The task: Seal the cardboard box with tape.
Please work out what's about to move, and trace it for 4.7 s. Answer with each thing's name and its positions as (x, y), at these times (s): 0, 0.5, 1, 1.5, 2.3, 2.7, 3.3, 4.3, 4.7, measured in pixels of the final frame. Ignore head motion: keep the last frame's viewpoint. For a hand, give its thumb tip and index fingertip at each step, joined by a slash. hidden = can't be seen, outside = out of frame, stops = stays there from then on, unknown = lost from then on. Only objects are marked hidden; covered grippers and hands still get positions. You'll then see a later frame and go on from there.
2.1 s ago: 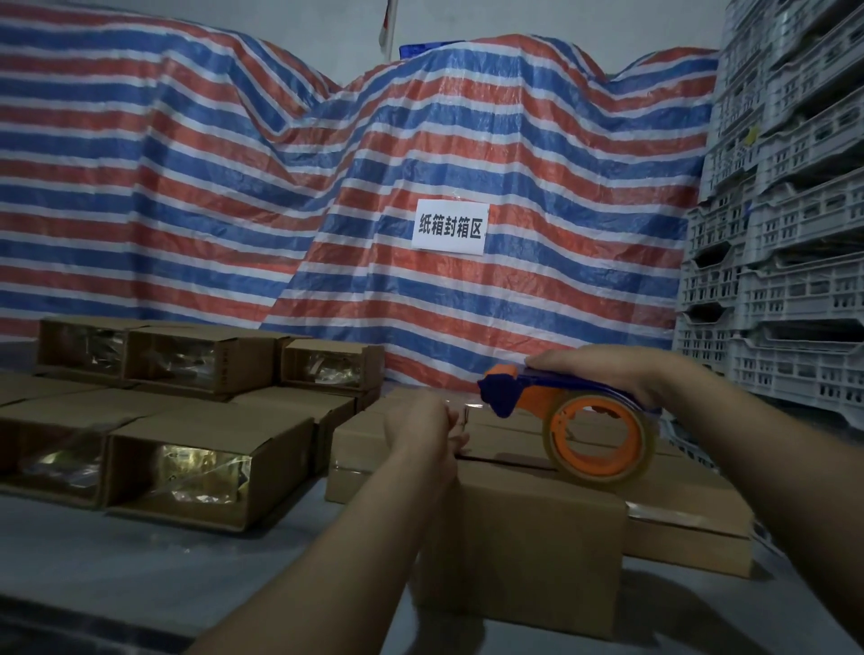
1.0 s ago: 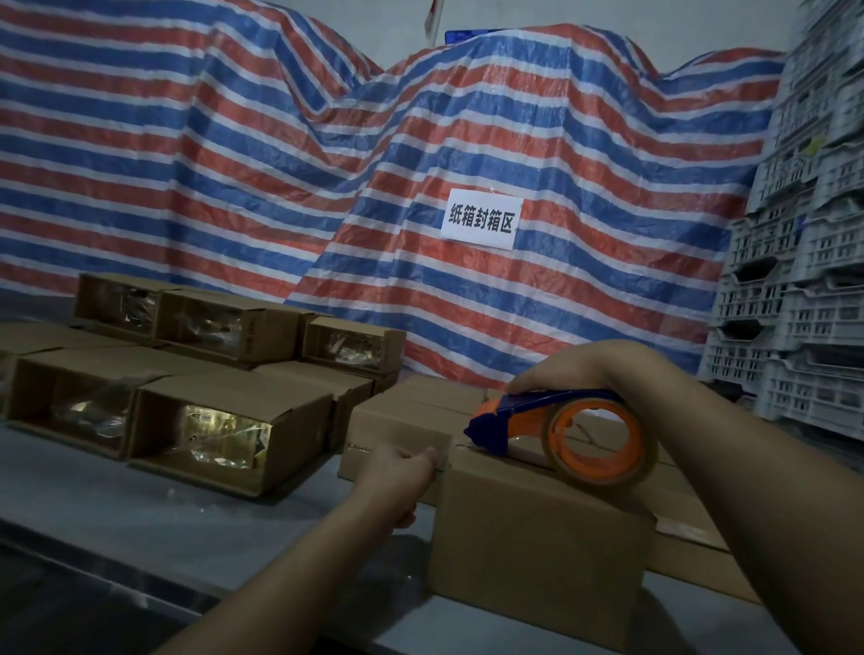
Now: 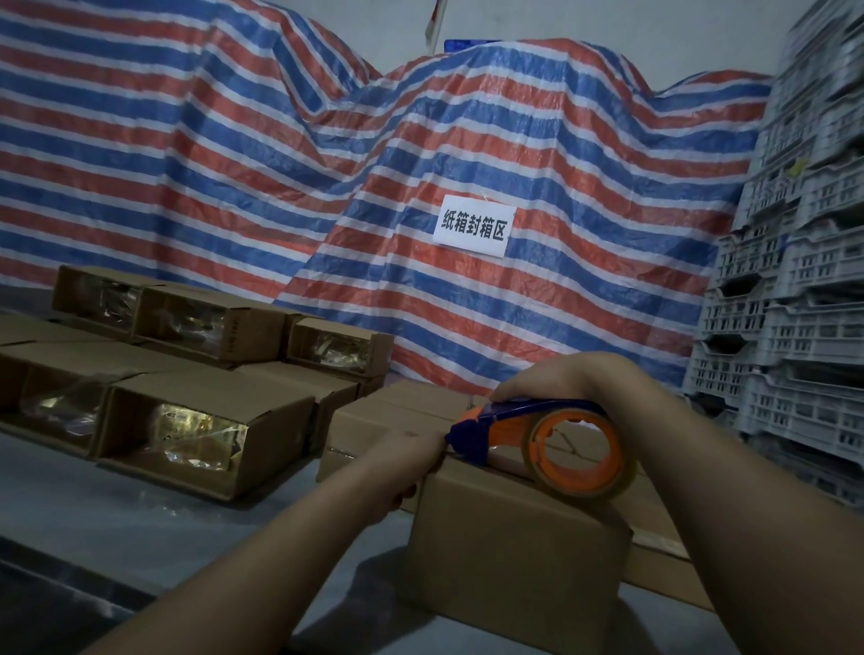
orange and blue tape dispenser: (547, 440) (578, 440) (642, 470) (691, 472) (750, 528) (758, 542) (705, 506) outside (700, 621)
left hand: (444, 435)/(440, 458) (442, 441)/(439, 467) (457, 425)/(450, 436) (534, 493)/(501, 472) (643, 545)/(587, 510) (647, 544)/(628, 485) (641, 539)/(616, 489) (640, 541)/(615, 478) (639, 547)/(610, 474)
right hand: (487, 399)/(490, 409) (504, 392)/(543, 417) (549, 423)/(596, 444) (596, 418)/(645, 449) (645, 451)/(682, 488) (639, 481)/(700, 494) (616, 447)/(641, 441) (657, 518)/(696, 564) (599, 434)/(588, 448)

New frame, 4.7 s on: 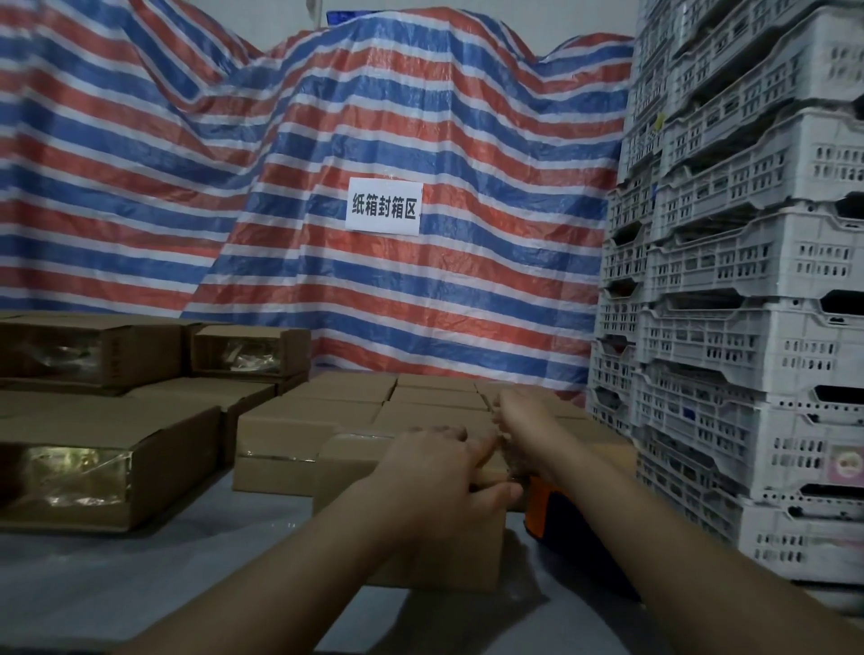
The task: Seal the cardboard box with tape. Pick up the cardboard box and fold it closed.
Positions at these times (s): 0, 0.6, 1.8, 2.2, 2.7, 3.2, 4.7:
brown cardboard box: (412, 513) (415, 515) (416, 362) (384, 313) (362, 347) (357, 356) (322, 338)
brown cardboard box: (88, 350) (88, 350) (88, 350) (88, 350) (88, 350) (88, 350) (95, 367)
left hand: (520, 481)/(500, 422) (527, 492)/(489, 418) (362, 299)/(361, 329) (353, 281)/(342, 298) (347, 315)/(341, 330) (335, 320)/(333, 335) (28, 291)/(57, 271)
right hand: (496, 389)/(486, 403) (508, 423)/(488, 429) (458, 333)/(472, 334) (414, 292)/(413, 312) (391, 322)/(385, 340) (387, 340)/(392, 355) (97, 292)/(128, 297)

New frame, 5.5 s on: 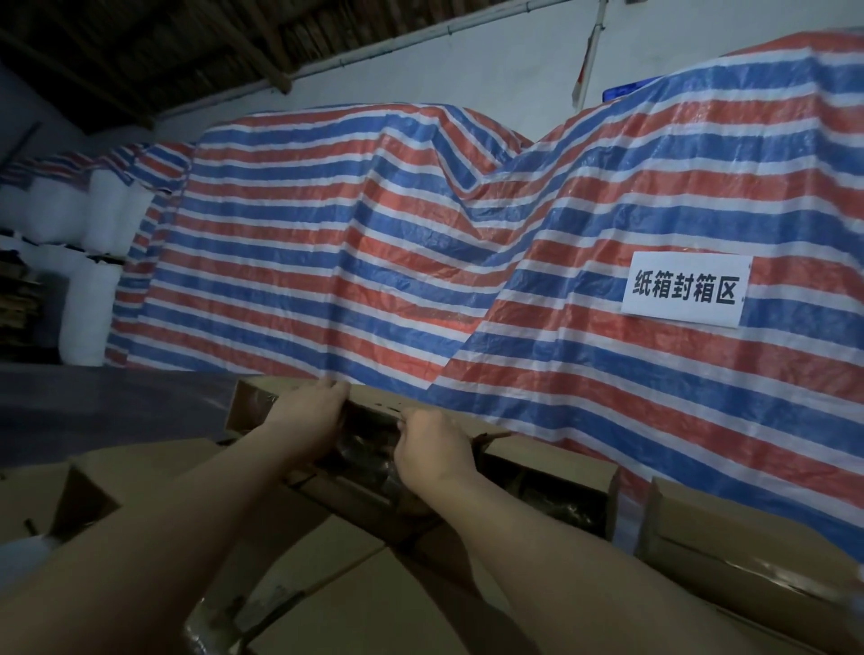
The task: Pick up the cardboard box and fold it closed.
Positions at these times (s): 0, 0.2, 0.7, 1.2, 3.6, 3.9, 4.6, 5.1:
brown cardboard box: (371, 446) (373, 421) (456, 397) (698, 513) outside outside outside outside
left hand: (349, 416)/(354, 388) (350, 361)/(341, 336) (439, 280)/(439, 300) outside unknown
right hand: (399, 430)/(396, 432) (413, 396)/(410, 400) (566, 330)/(553, 344) outside unknown

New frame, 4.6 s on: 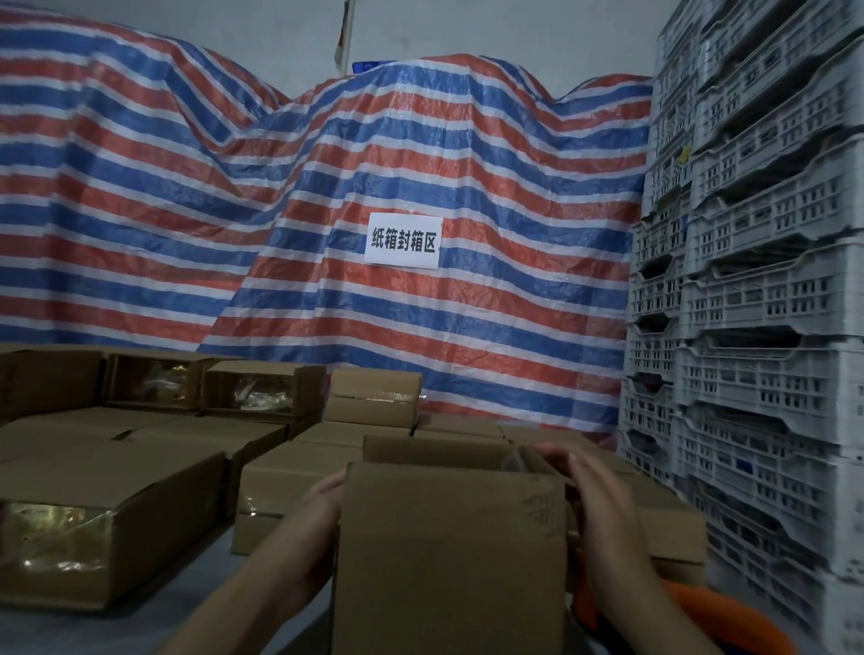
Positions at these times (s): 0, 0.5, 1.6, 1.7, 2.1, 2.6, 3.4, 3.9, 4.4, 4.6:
orange and blue tape dispenser: (709, 624) (709, 624) (709, 624) (709, 624) (709, 624) (709, 624) (709, 624) (709, 624) (709, 624) outside
brown cardboard box: (452, 547) (450, 557) (447, 572) (447, 575) (447, 578) (447, 577) (447, 591) (445, 594) (442, 586) (443, 588)
left hand: (380, 494)/(398, 490) (383, 484)/(401, 463) (379, 491)/(398, 497) (378, 491)/(400, 487) (384, 486)/(379, 431) (368, 475)/(393, 473) (497, 484)/(479, 459) (529, 563)/(514, 482) (521, 508)/(499, 484) (510, 501)/(503, 489)
right hand: (562, 450)/(532, 450) (566, 463)/(506, 441) (528, 461)/(495, 487) (532, 466)/(503, 485) (554, 486)/(498, 504) (538, 481)/(497, 510) (520, 498)/(479, 497) (491, 472)/(486, 520) (557, 474)/(555, 502) (628, 551)/(661, 582)

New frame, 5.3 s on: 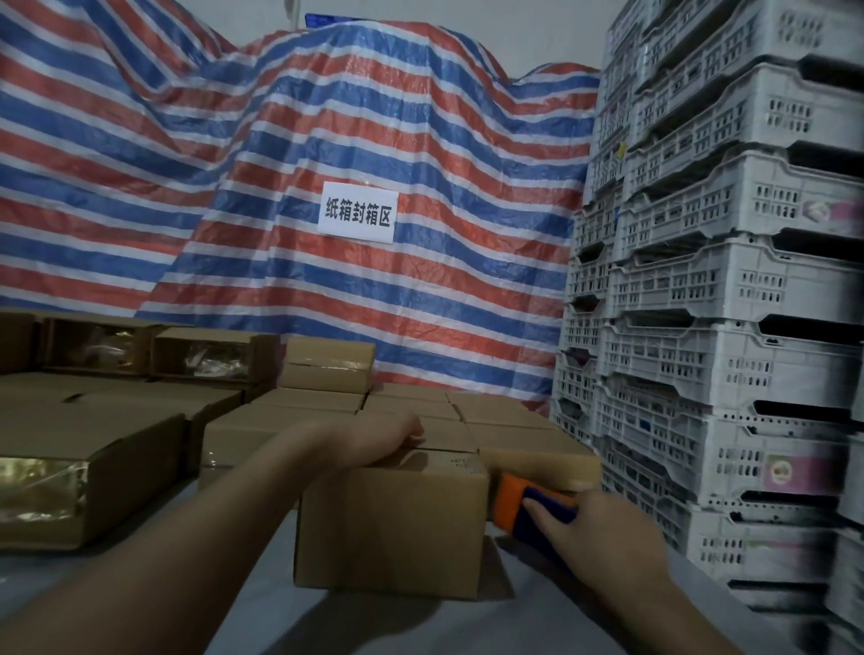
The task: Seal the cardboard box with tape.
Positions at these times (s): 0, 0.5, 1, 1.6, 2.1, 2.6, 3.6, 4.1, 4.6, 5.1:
orange and blue tape dispenser: (547, 520) (451, 379) (413, 387) (414, 392) (428, 399) (420, 406) (407, 417) (407, 414) (413, 412) (430, 411)
left hand: (423, 417)/(419, 443) (380, 368)/(415, 415) (361, 350)/(384, 381) (363, 390)/(382, 384) (334, 397)/(345, 400) (302, 402)/(308, 405) (315, 458)/(321, 476) (327, 457)/(333, 483) (318, 415)/(317, 444) (340, 431)/(325, 455)
right hand: (523, 493)/(574, 529) (449, 324)/(443, 361) (406, 336)/(410, 372) (402, 343)/(411, 379) (405, 361)/(425, 395) (391, 362)/(407, 390) (374, 379)/(399, 400) (374, 378)/(395, 396) (375, 379)/(393, 398) (390, 384)/(423, 401)

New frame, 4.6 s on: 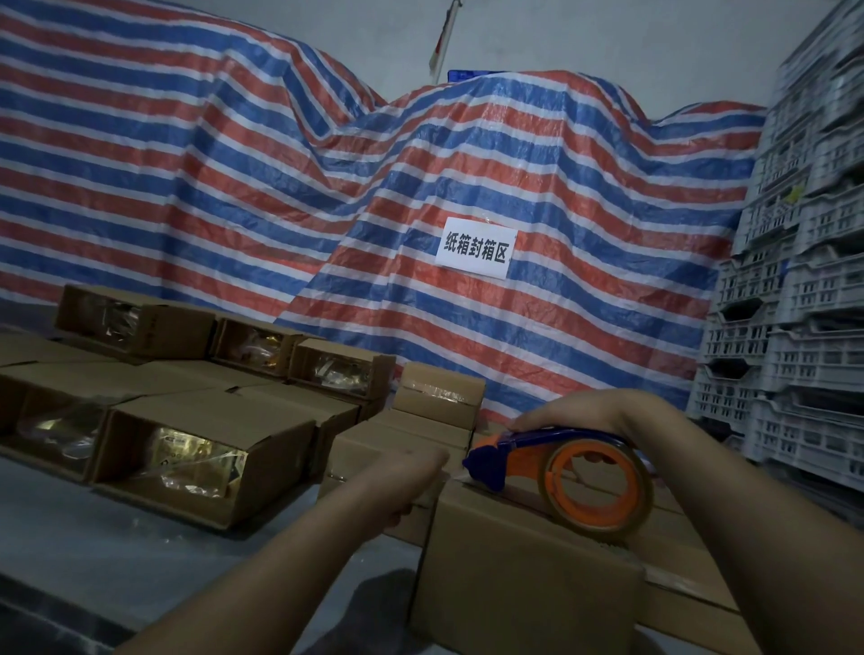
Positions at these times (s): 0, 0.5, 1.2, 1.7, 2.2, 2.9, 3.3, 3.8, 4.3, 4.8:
orange and blue tape dispenser: (567, 473) (588, 476) (675, 514) (783, 575) (789, 608) outside outside outside stops
brown cardboard box: (527, 570) (528, 577) (532, 589) (535, 594) (537, 593) (537, 595) (534, 594) (535, 597) (529, 594) (521, 584)
left hand: (441, 448)/(434, 476) (461, 469)/(443, 491) (550, 500)/(533, 512) (556, 506)/(535, 521) (673, 592)/(637, 533) (668, 588)/(636, 534) (671, 587)/(637, 535) (674, 593)/(641, 542) (669, 642)/(633, 484) (602, 479)/(589, 420)
right hand: (503, 420)/(516, 443) (521, 430)/(551, 454) (574, 460)/(615, 493) (666, 502)/(688, 525) (671, 517)/(684, 544) (679, 596)/(731, 590) (676, 629)/outside (698, 509)/(714, 561) (614, 464)/(577, 480) (646, 493)/(602, 485)

